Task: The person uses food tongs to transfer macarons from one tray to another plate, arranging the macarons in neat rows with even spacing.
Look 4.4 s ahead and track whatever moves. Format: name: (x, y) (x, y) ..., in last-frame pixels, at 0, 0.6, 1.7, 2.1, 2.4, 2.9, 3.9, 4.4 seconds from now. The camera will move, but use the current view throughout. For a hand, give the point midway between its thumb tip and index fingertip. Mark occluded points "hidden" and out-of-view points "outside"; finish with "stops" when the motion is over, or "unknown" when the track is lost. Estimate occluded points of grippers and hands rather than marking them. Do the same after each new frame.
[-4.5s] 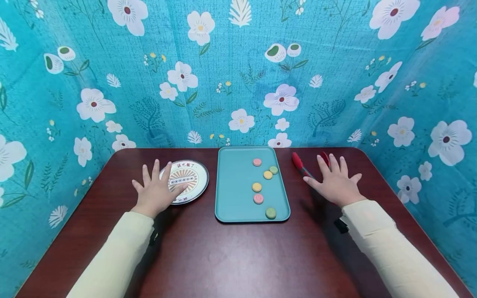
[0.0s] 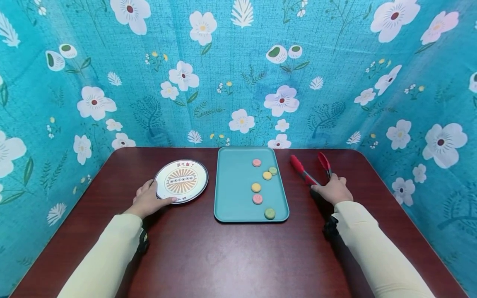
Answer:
red and steel food tongs: (313, 171) (312, 170) (308, 164) (306, 165) (305, 165) (302, 169) (293, 190) (290, 199)
right hand: (327, 183) (327, 182) (325, 177) (323, 177) (323, 177) (322, 182) (314, 199) (311, 206)

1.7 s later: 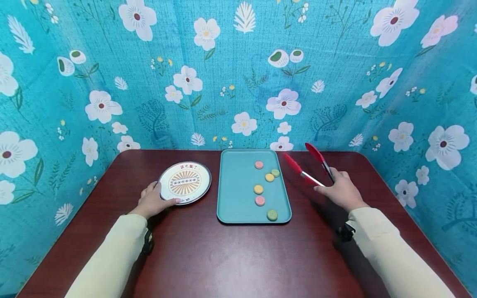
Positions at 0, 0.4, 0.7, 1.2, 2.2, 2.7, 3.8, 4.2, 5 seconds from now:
red and steel food tongs: (310, 166) (307, 166) (306, 167) (304, 171) (295, 192) (292, 200) (290, 203) stops
right hand: (327, 178) (325, 178) (325, 179) (324, 184) (316, 201) (313, 208) (310, 209) stops

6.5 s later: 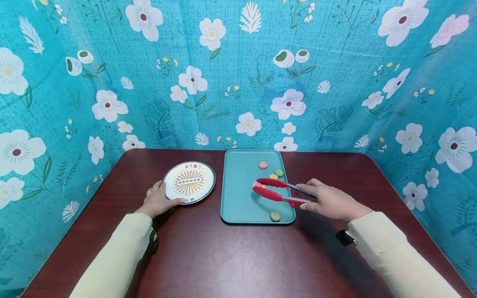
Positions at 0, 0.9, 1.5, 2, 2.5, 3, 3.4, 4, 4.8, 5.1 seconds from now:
red and steel food tongs: (285, 191) (268, 181) (258, 175) (249, 171) (240, 167) (232, 166) (225, 165) (218, 166) (209, 170) (206, 170)
pink macaron: (256, 185) (242, 175) (234, 167) (224, 164) (218, 159) (210, 157) (205, 157) (199, 157) (193, 163) (190, 164)
right hand: (304, 198) (287, 186) (276, 179) (265, 174) (256, 171) (247, 170) (240, 169) (232, 170) (223, 175) (220, 175)

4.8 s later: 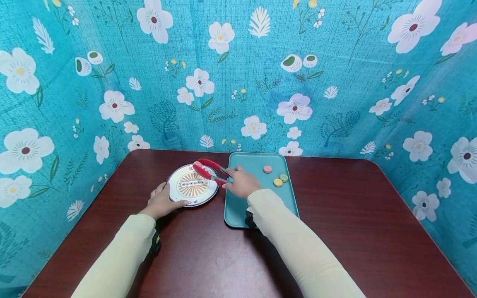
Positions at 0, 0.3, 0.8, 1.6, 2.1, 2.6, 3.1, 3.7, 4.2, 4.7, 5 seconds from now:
red and steel food tongs: (214, 172) (211, 173) (209, 174) (209, 176) (208, 176) (209, 176) (209, 175) (213, 173) (220, 170) (229, 172) (233, 172)
right hand: (228, 178) (225, 178) (223, 179) (222, 181) (221, 183) (223, 182) (223, 180) (228, 178) (236, 176) (245, 177) (250, 177)

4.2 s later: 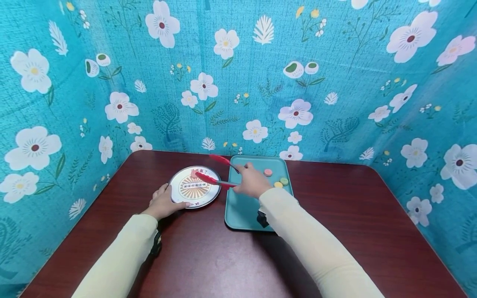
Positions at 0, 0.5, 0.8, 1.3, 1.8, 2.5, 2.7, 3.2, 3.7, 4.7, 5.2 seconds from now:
red and steel food tongs: (222, 172) (231, 174) (235, 174) (245, 173) (257, 173) (269, 174) (272, 176) (279, 178) (283, 178) stops
right hand: (238, 178) (247, 180) (251, 180) (263, 180) (274, 179) (286, 181) (288, 183) (295, 184) (298, 185) stops

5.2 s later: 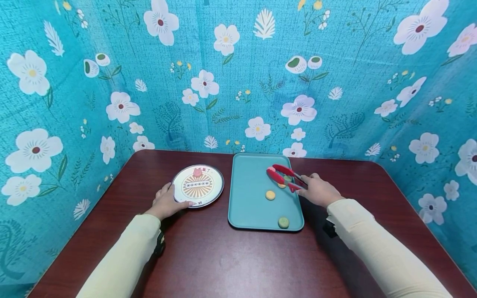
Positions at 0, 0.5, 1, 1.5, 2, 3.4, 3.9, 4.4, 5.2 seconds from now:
red and steel food tongs: (288, 179) (289, 178) (288, 178) (288, 177) (286, 176) (274, 174) (270, 172) (265, 171) (258, 172)
pink macaron: (271, 170) (271, 170) (270, 169) (270, 167) (267, 166) (253, 162) (248, 160) (244, 159) (236, 160)
right hand: (305, 185) (305, 185) (305, 185) (304, 184) (302, 184) (290, 181) (286, 180) (281, 180) (273, 180)

